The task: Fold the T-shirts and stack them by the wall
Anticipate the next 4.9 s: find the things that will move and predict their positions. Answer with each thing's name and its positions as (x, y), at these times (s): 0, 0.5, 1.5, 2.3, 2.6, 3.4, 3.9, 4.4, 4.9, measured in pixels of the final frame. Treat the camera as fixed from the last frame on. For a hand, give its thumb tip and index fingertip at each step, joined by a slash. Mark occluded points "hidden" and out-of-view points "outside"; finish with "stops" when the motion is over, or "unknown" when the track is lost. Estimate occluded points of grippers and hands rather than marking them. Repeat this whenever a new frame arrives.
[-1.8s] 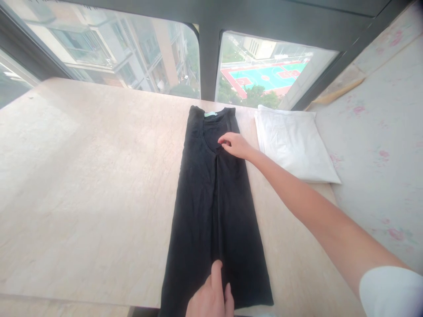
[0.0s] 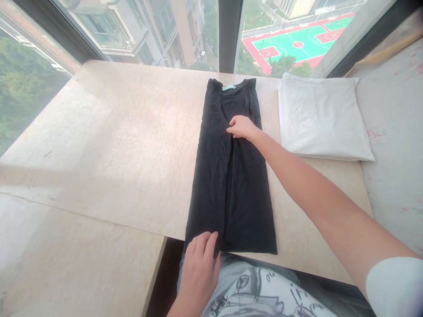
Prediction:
black T-shirt: (231, 163) (231, 164) (232, 167) (234, 162) (236, 164) (236, 168) (234, 168) (233, 169) (231, 171)
left hand: (214, 252)/(218, 236) (213, 249)/(219, 245) (222, 255)/(234, 246) (220, 254)/(225, 250) (193, 248)/(201, 237) (201, 246)/(208, 230) (184, 246)/(191, 231) (192, 244)/(201, 230) (233, 131)/(233, 128)
right hand: (228, 134)/(230, 130) (227, 131)/(227, 125) (231, 129)/(229, 121) (228, 234)/(225, 227) (229, 235)/(229, 231) (230, 236)/(230, 235) (225, 239)/(225, 226) (272, 206)/(268, 202) (245, 135)/(241, 135)

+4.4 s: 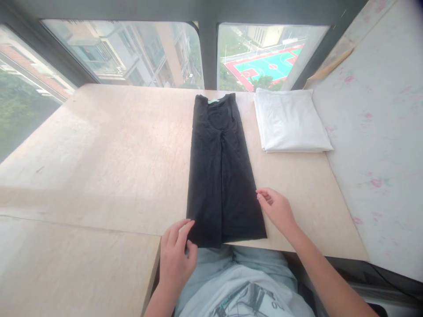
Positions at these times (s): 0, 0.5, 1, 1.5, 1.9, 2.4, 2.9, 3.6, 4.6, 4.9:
left hand: (189, 237)/(196, 222) (219, 135)/(219, 134) (194, 125)/(194, 122) (187, 125)/(189, 123) (214, 134)/(214, 132) (214, 130)/(215, 129) (220, 128)/(219, 129) (217, 130)/(217, 130) (201, 119)/(200, 110) (195, 188)/(203, 184)
right hand: (258, 195)/(255, 193) (229, 138)/(226, 139) (216, 131)/(215, 130) (214, 130)/(212, 131) (224, 131)/(219, 130) (225, 125)/(220, 125) (240, 123)/(237, 122) (225, 102)/(224, 99) (222, 118)/(225, 108) (245, 176)/(236, 166)

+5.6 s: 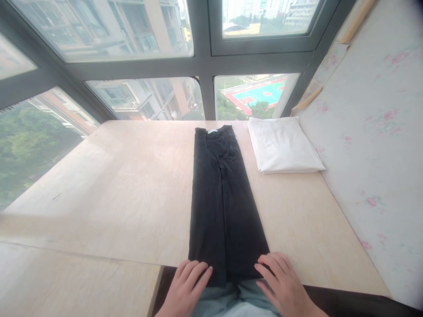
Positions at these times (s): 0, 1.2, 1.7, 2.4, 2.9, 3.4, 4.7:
black T-shirt: (223, 198) (232, 215) (227, 174) (223, 169) (222, 163) (246, 159) (288, 142)
right hand: (263, 277)/(256, 268) (305, 268)/(293, 266) (248, 137)/(246, 138) (241, 159)/(245, 150) (244, 174)/(249, 175) (296, 117)/(297, 127) (286, 195)/(282, 192)

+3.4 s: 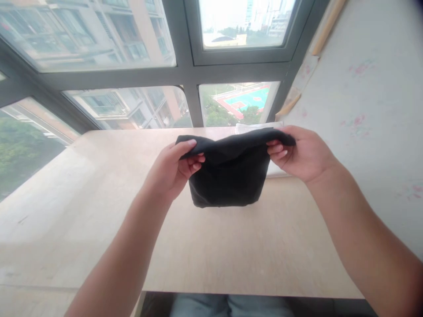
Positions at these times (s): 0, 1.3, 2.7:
black T-shirt: (229, 169) (273, 148) (273, 148)
left hand: (196, 143)/(197, 150) (233, 208)/(234, 208) (225, 204)/(224, 214)
right hand: (271, 128)/(274, 138) (273, 202)/(270, 199) (229, 204)/(231, 213)

